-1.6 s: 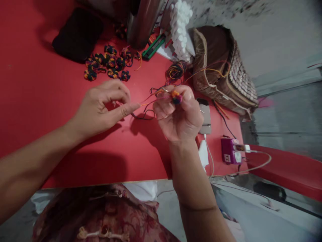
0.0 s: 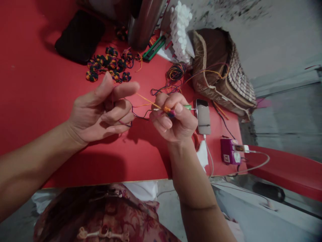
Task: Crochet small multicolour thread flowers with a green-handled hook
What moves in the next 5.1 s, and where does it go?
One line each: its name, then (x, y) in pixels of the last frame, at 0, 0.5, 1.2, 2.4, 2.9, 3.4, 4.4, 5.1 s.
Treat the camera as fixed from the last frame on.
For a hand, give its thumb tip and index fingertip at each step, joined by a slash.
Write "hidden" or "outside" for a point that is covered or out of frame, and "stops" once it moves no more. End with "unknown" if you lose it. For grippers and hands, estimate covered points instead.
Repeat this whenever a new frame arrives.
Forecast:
green-handled crochet hook: (180, 108) (180, 111) (162, 123) (154, 126) (146, 125) (158, 124) (172, 119) (167, 107)
small multicolour crochet flower piece: (169, 112) (163, 112) (132, 108) (132, 105) (132, 105) (130, 101) (128, 107) (134, 110)
multicolour thread strand: (145, 99) (146, 119) (134, 97) (124, 87) (121, 83) (123, 84) (129, 90) (130, 88)
left hand: (129, 74)/(137, 101) (151, 121)/(135, 139) (135, 98)/(145, 89) (139, 102)/(135, 76) (137, 101)/(137, 71) (139, 104)/(135, 62) (132, 112)/(147, 65) (140, 113)/(143, 68)
right hand: (179, 102)/(169, 109) (169, 103)/(164, 110) (137, 114)/(130, 109) (137, 114)/(129, 109) (131, 112)/(128, 105) (139, 111)/(131, 106) (147, 109)/(143, 110) (155, 96)/(150, 105)

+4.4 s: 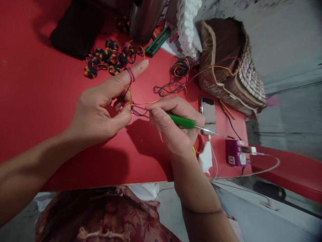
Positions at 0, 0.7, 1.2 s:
green-handled crochet hook: (179, 121) (173, 108) (169, 109)
small multicolour crochet flower piece: (129, 106) (136, 110) (139, 102)
multicolour thread strand: (130, 87) (132, 86) (126, 81)
left hand: (133, 111)/(151, 59) (142, 113)/(146, 62) (141, 104)/(138, 64)
right hand: (150, 110)/(146, 110) (160, 96)/(153, 104) (152, 93)/(145, 97)

